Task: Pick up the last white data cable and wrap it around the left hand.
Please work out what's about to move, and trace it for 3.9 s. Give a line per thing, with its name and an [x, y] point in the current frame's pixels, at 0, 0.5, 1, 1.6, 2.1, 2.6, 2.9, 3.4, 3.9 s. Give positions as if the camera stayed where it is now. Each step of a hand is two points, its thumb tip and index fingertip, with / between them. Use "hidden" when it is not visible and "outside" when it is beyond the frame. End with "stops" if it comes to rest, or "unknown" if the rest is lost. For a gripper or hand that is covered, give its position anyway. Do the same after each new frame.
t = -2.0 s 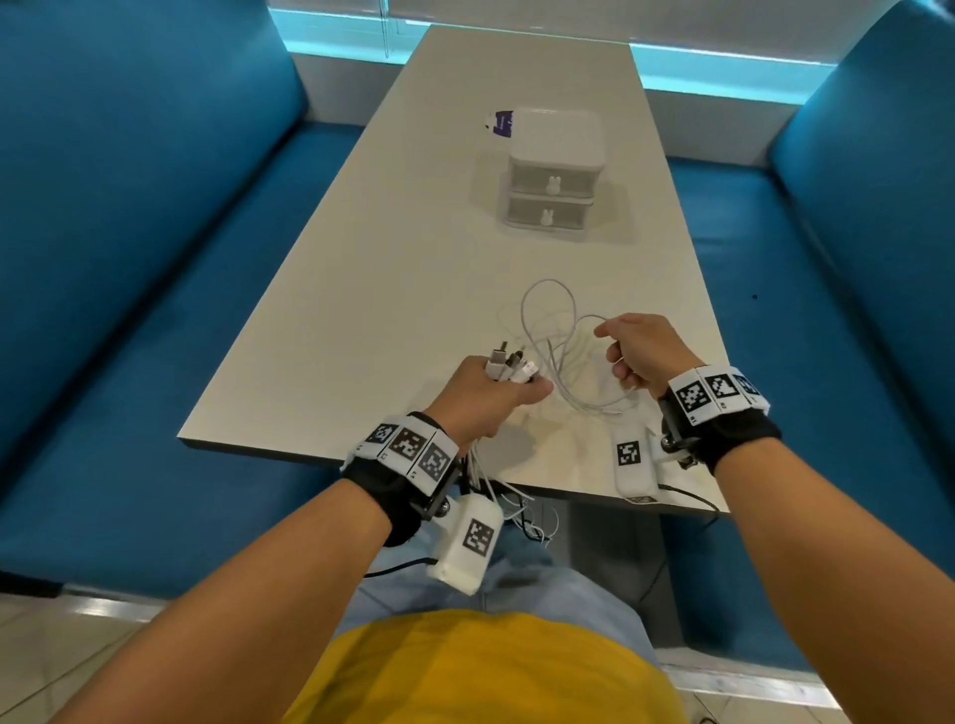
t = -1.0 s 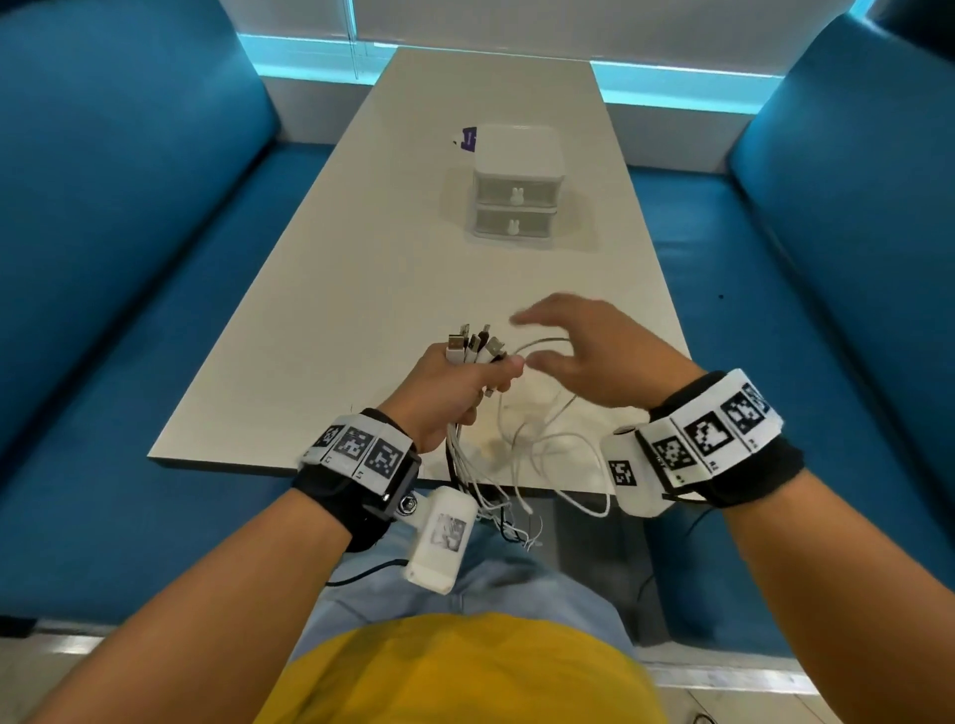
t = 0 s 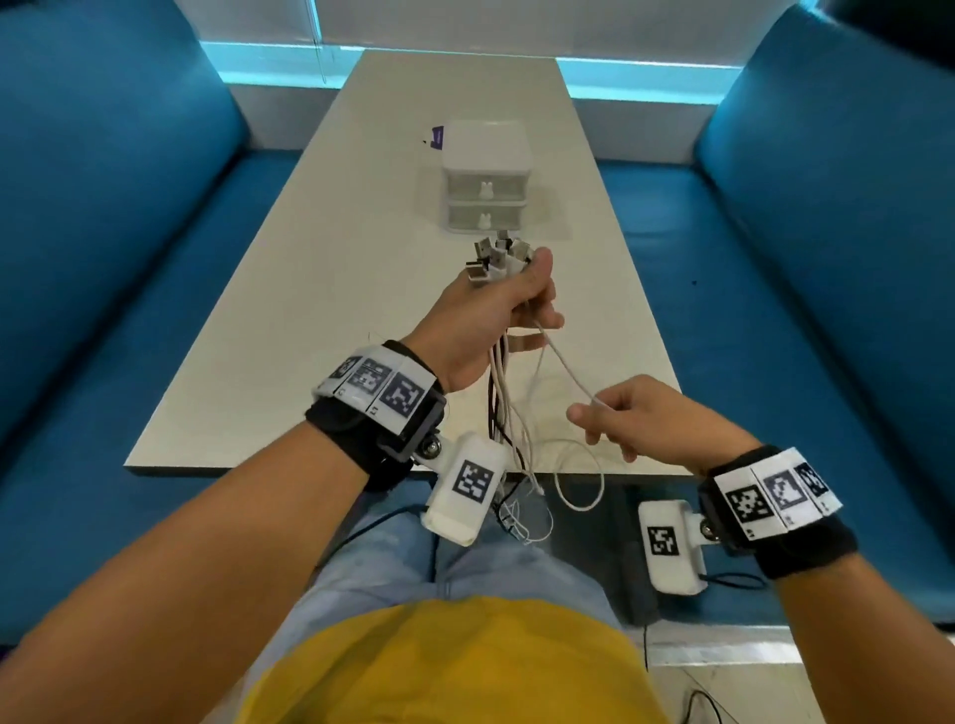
white data cable: [575, 391] [730, 539] [767, 548] hidden hidden hidden hidden hidden hidden
bundle of black and white cables: [500, 343] [666, 399] [704, 435] [692, 450] [675, 455] [666, 451] [658, 452] [686, 384] [654, 414]
left hand: [549, 252]/[548, 294] [759, 345]/[767, 352] [783, 364]/[830, 371] [760, 404]/[770, 428] [729, 364]/[723, 389] [749, 399]/[778, 355] [718, 379]/[743, 379] [746, 276]/[740, 319] [774, 262]/[748, 322]
right hand: [565, 408]/[593, 447] [712, 547]/[740, 581] [680, 587]/[683, 565] [805, 302]/[752, 325] [676, 303]/[696, 376] [731, 285]/[741, 365] [722, 283]/[665, 310] [683, 352]/[628, 399] [695, 542]/[693, 588]

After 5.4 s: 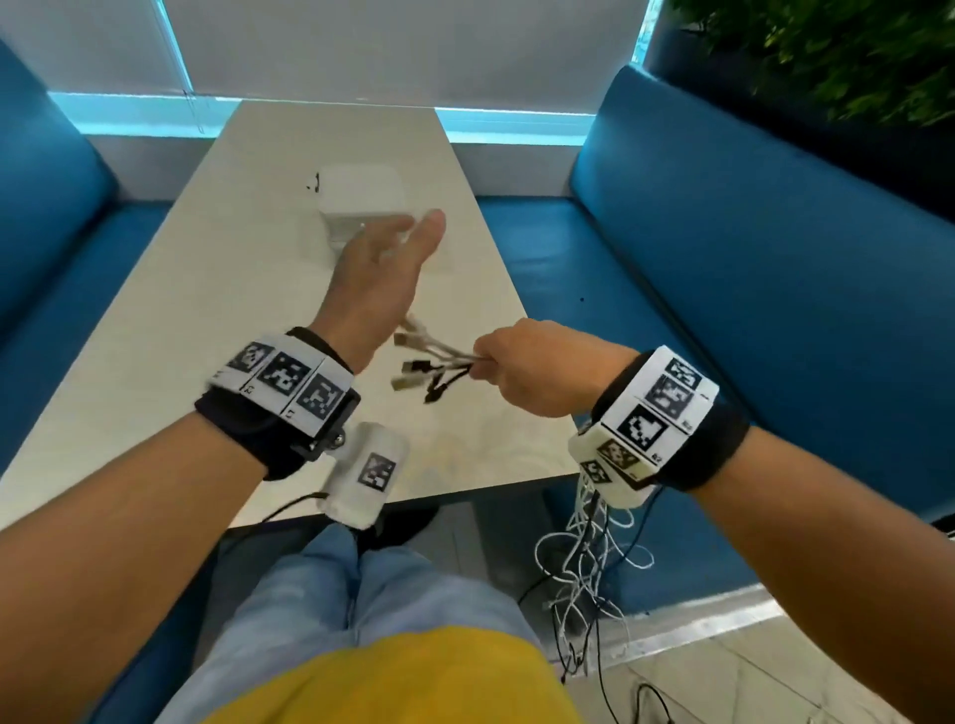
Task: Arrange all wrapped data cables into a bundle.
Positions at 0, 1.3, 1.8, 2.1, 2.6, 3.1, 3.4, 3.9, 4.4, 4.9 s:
bundle of black and white cables: [470, 363] [262, 417] [245, 420] [244, 425] [274, 464] [279, 398] [258, 348] [280, 332] [284, 341] [286, 349]
left hand: [437, 209]/[430, 219] [220, 374]/[239, 358] [247, 364]/[269, 356] [241, 366]/[262, 356] [239, 365]/[266, 354] [227, 345]/[232, 367] [246, 373]/[248, 402] [271, 364]/[269, 401] [272, 374]/[267, 409] [278, 392]/[277, 422]
right hand: [474, 362]/[486, 375] [186, 345]/[187, 358] [206, 340]/[194, 371] [190, 345]/[198, 382] [191, 351]/[194, 384] [246, 375]/[201, 354] [248, 359]/[258, 367] [263, 353]/[279, 338] [272, 368]/[278, 361] [278, 383]/[290, 373]

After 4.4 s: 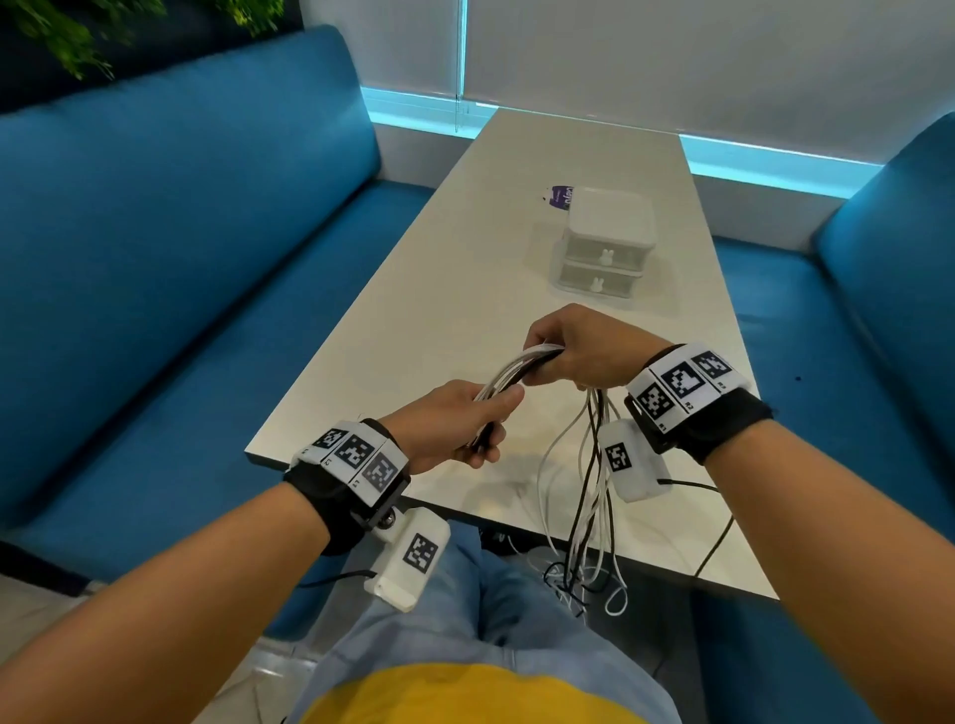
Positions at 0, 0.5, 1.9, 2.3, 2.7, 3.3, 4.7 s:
bundle of black and white cables: [540, 358] [539, 365] [547, 367] [549, 368] [559, 368] [555, 406] [515, 382]
left hand: [522, 386]/[508, 416] [521, 404]/[510, 431] [559, 379]/[539, 401] [584, 391]/[560, 399] [582, 416]/[563, 412] [574, 416]/[560, 416] [543, 346]/[536, 375]
right hand: [520, 378]/[528, 374] [521, 395]/[534, 388] [538, 292]/[521, 328] [531, 275]/[532, 318] [532, 271]/[551, 302] [583, 242]/[573, 305] [613, 250]/[561, 263]

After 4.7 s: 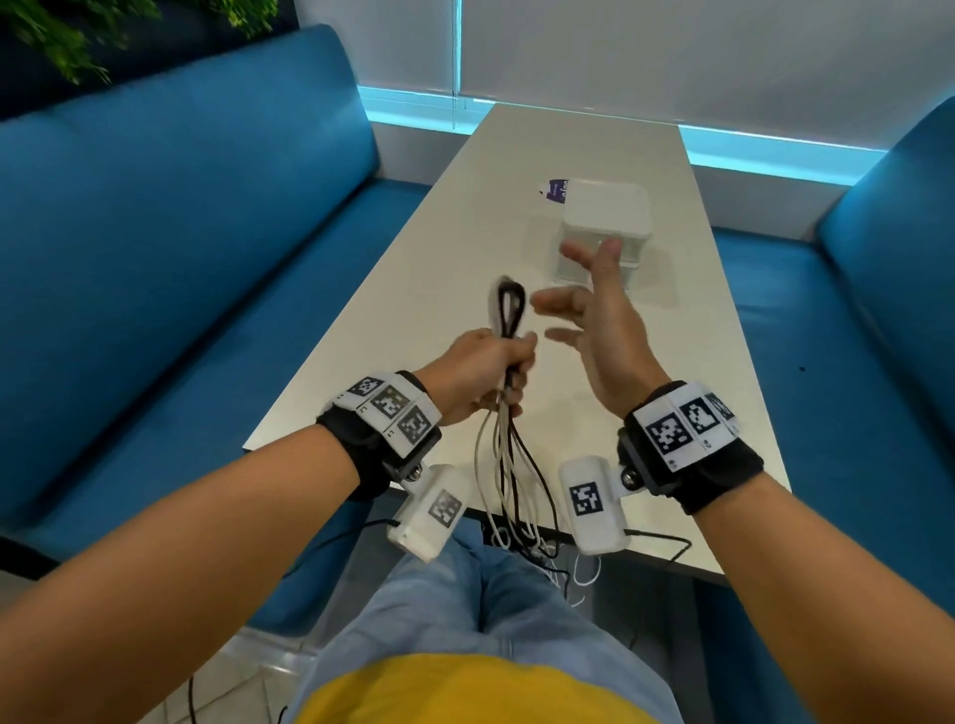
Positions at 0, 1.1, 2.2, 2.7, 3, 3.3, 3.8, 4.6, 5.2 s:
bundle of black and white cables: [507, 373] [467, 361] [489, 360] [508, 359] [514, 359] [545, 357] [565, 370] [566, 389] [550, 387]
left hand: [535, 337]/[528, 365] [489, 331]/[489, 365] [524, 395]/[521, 408] [536, 389]/[520, 395] [553, 386]/[517, 388] [591, 398]/[548, 400] [601, 428]/[555, 406] [596, 407]/[573, 407] [596, 397]/[588, 411]
right hand: [600, 238]/[550, 253] [490, 359]/[505, 377] [490, 351]/[524, 308] [488, 353]/[532, 317] [482, 308]/[533, 295] [526, 254]/[526, 295] [530, 261]/[534, 281] [555, 251]/[560, 284] [530, 210]/[527, 268]

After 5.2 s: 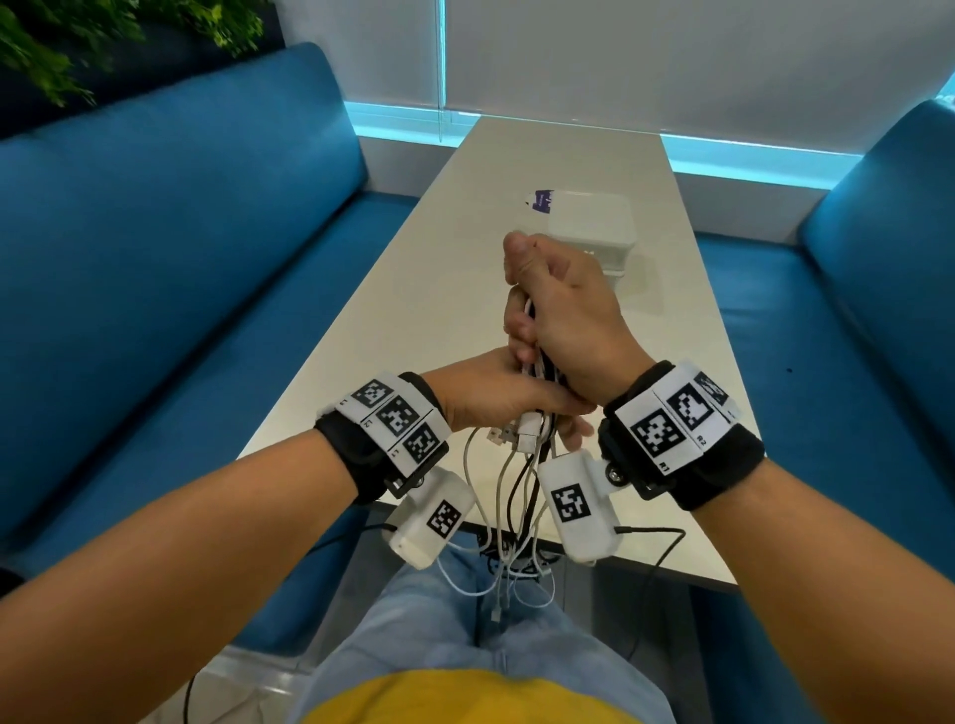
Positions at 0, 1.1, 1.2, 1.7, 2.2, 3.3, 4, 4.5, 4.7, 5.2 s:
bundle of black and white cables: [534, 400] [433, 325] [424, 326] [440, 323] [468, 337] [462, 365] [462, 336] [475, 337] [481, 346] [494, 354]
left hand: [580, 408]/[573, 423] [451, 272]/[442, 305] [441, 276]/[433, 305] [481, 315]/[471, 333] [517, 327]/[507, 368] [523, 385]/[489, 386] [510, 331]/[473, 350] [517, 318]/[519, 340] [520, 340]/[505, 357] [532, 397]/[508, 388]
right hand: [509, 228]/[508, 284] [466, 404]/[483, 411] [467, 398]/[486, 407] [474, 355]/[475, 364] [492, 356]/[509, 312] [473, 332]/[496, 289] [538, 371]/[573, 363] [555, 356]/[565, 272] [512, 376]/[482, 270] [501, 334]/[534, 350]

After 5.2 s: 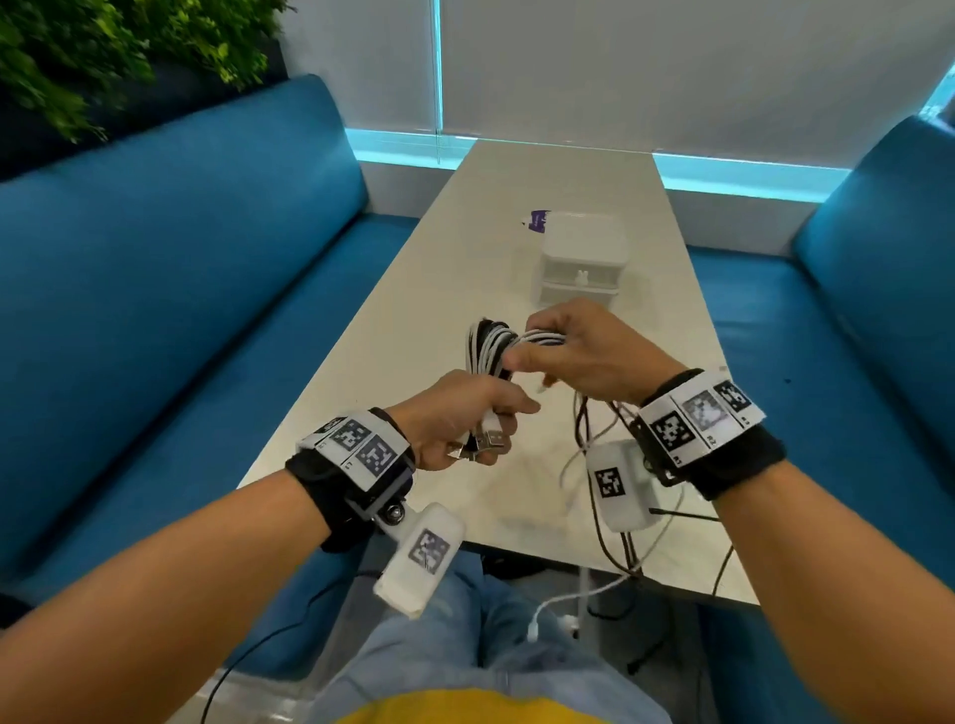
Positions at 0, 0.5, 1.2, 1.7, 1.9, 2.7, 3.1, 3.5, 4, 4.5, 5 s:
bundle of black and white cables: [489, 376] [517, 392] [553, 383] [536, 375] [525, 376] [522, 401] [529, 399] [477, 342] [468, 333] [458, 340] [461, 371]
left hand: [527, 417]/[504, 409] [546, 438]/[525, 423] [544, 418]/[515, 367] [561, 394]/[579, 362] [549, 390]/[559, 382] [576, 410]/[572, 418] [573, 414]/[579, 424] [517, 303]/[523, 329] [474, 263]/[473, 304] [463, 263]/[464, 301] [510, 315]/[481, 368]
right hand: [495, 358]/[528, 372] [480, 348]/[479, 334] [525, 338]/[538, 344] [503, 319]/[518, 328] [493, 322]/[510, 341] [487, 263]/[501, 285] [565, 216]/[522, 266] [504, 315]/[501, 298] [486, 396]/[493, 409] [493, 398]/[503, 412] [479, 405]/[471, 391]

